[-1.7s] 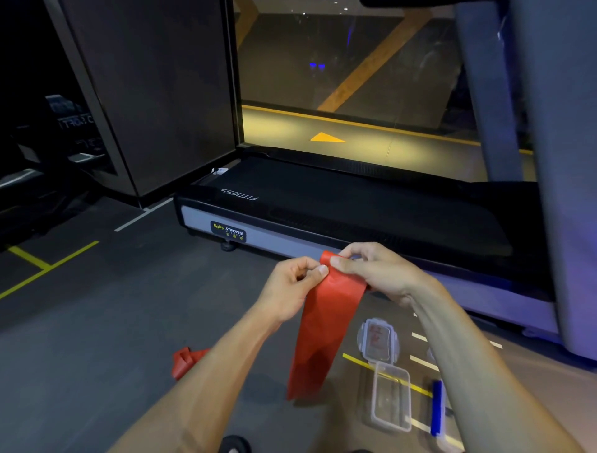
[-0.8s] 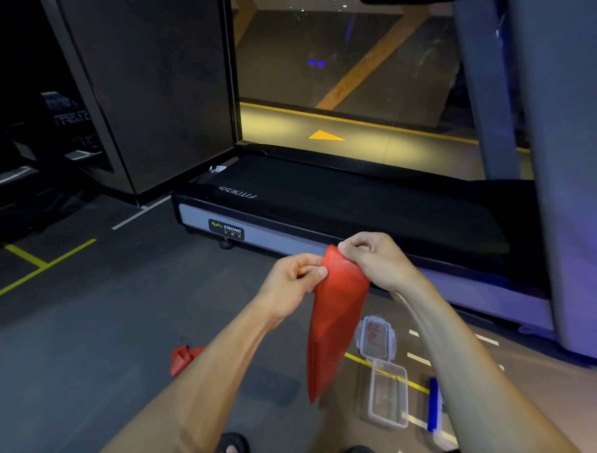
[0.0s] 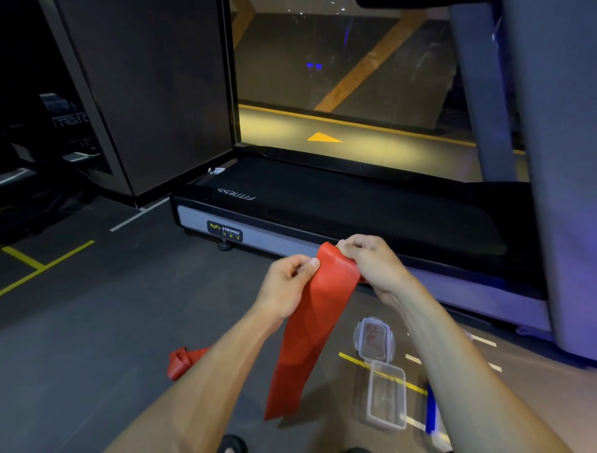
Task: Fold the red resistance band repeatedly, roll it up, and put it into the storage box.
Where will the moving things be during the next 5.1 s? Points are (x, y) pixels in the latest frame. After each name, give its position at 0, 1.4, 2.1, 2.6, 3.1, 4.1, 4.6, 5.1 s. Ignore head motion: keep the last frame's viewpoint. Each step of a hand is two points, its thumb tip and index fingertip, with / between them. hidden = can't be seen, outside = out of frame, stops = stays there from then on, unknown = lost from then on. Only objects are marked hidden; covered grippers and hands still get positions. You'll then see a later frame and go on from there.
wide red resistance band: (311, 325) (323, 321) (318, 330) (329, 319) (315, 326) (321, 320) (330, 321) (322, 326)
left hand: (319, 258)/(320, 274) (320, 267)/(327, 258) (324, 268)/(330, 262) (327, 268)/(332, 263) (325, 265)/(329, 265) (320, 264)/(326, 256) (325, 272)/(334, 262) (323, 269)/(330, 274)
right hand: (338, 243)/(334, 258) (337, 243)/(339, 267) (330, 261)/(331, 262) (335, 250)/(338, 272) (330, 263)/(336, 263) (338, 243)/(332, 253) (350, 255)/(339, 262) (329, 260)/(334, 277)

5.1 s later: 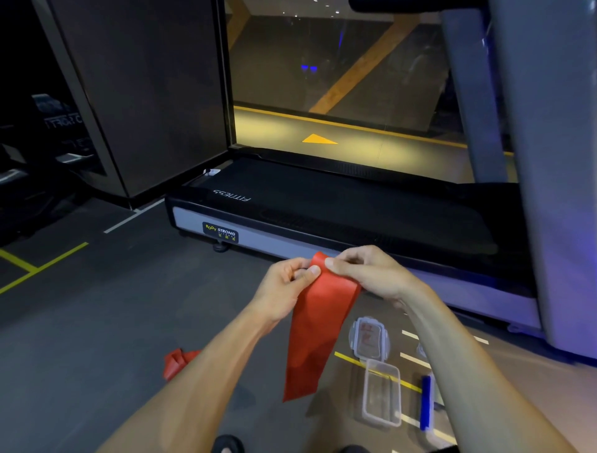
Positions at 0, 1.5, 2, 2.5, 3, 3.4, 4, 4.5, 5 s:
left hand: (318, 268)/(325, 273) (316, 277)/(324, 279) (319, 279)/(322, 281) (321, 276)/(321, 279) (318, 284)/(322, 287) (320, 288)/(320, 292) (321, 281)/(325, 284) stops
right hand: (324, 259)/(329, 276) (333, 257)/(331, 263) (335, 255)/(333, 257) (337, 256)/(326, 261) (324, 264)/(323, 261) (327, 262)/(324, 259) (331, 254)/(330, 265) (322, 275)/(324, 264) (334, 255)/(328, 260)

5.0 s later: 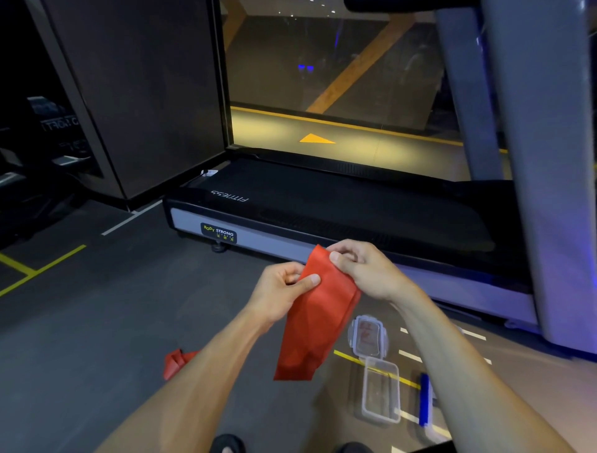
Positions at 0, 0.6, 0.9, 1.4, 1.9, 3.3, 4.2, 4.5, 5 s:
left hand: (318, 278)/(318, 281) (317, 275)/(311, 282) (314, 284)/(318, 287) (315, 282)/(317, 291) (315, 281)/(316, 286) (315, 280)/(313, 294) (317, 281)/(315, 291) (315, 275)/(311, 288) (313, 277)/(313, 284)
right hand: (331, 254)/(324, 258) (319, 262)/(315, 265) (323, 257)/(320, 255) (329, 251)/(325, 255) (334, 255)/(322, 267) (326, 255)/(322, 270) (323, 256)/(320, 269) (312, 267)/(314, 271) (327, 252)/(325, 264)

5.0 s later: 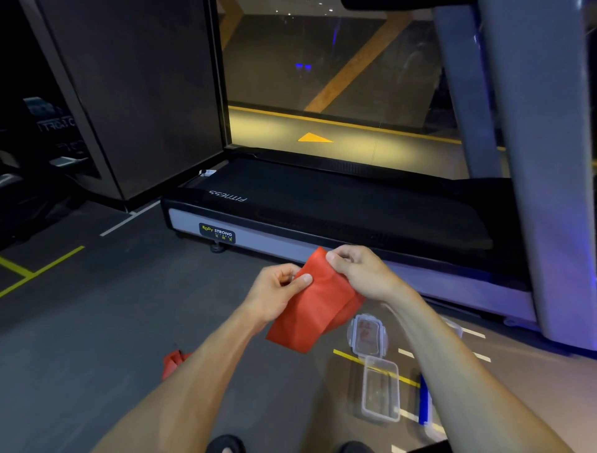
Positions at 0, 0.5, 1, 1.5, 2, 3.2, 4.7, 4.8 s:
wide red resistance band: (316, 302) (315, 302) (321, 307) (322, 306) (317, 303) (322, 289) (324, 283) (323, 283)
left hand: (311, 277)/(311, 284) (312, 272)/(313, 279) (317, 287)/(311, 296) (320, 285)/(317, 289) (316, 283)/(313, 291) (312, 292)/(315, 297) (308, 287)/(307, 285) (308, 284)/(306, 283)
right hand: (325, 251)/(323, 264) (321, 252)/(321, 268) (324, 260)/(322, 267) (326, 261)/(318, 283) (311, 268)/(316, 261) (319, 256)/(321, 257) (321, 253)/(319, 263) (324, 250)/(320, 262)

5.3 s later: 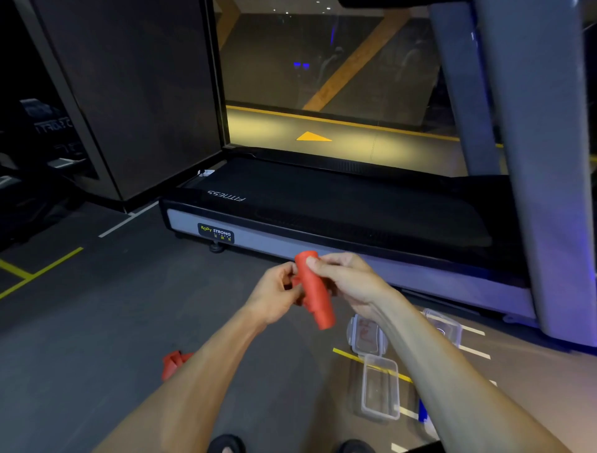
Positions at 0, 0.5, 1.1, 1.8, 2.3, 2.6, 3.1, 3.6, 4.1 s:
wide red resistance band: (315, 290) (319, 288) (344, 280) (398, 265) (397, 296) (397, 337) (384, 377) (373, 376) (372, 377)
left hand: (307, 287)/(309, 278) (306, 286)/(303, 284) (325, 274)/(324, 273) (384, 244)/(388, 252) (397, 275)/(389, 281) (397, 322)/(396, 324) (365, 362)/(362, 360) (366, 370)/(367, 363) (367, 369)/(367, 364)
right hand: (306, 260)/(303, 271) (327, 260)/(316, 266) (340, 250)/(333, 264) (397, 235)/(383, 241) (401, 281)/(385, 280) (401, 330)/(397, 328) (381, 365)/(389, 365) (372, 365)/(379, 366) (376, 371)/(378, 367)

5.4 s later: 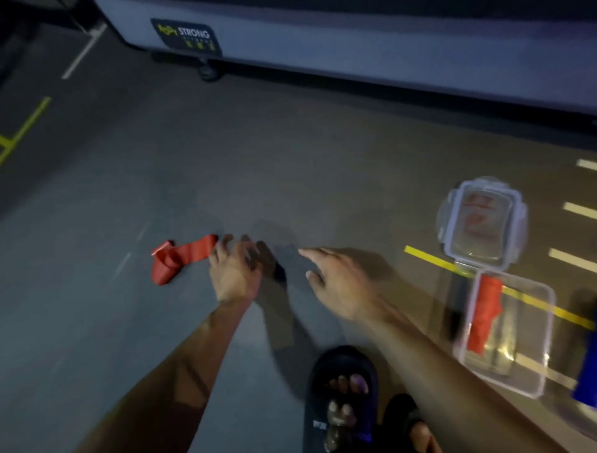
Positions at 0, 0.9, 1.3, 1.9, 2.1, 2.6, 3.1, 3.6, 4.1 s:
narrow red loop band: (180, 256) (251, 251) hidden hidden hidden outside hidden outside hidden
left hand: (255, 268)/(250, 251) (216, 247)/(206, 256) unknown
right hand: (308, 270)/(300, 247) (390, 284)/(362, 236) unknown

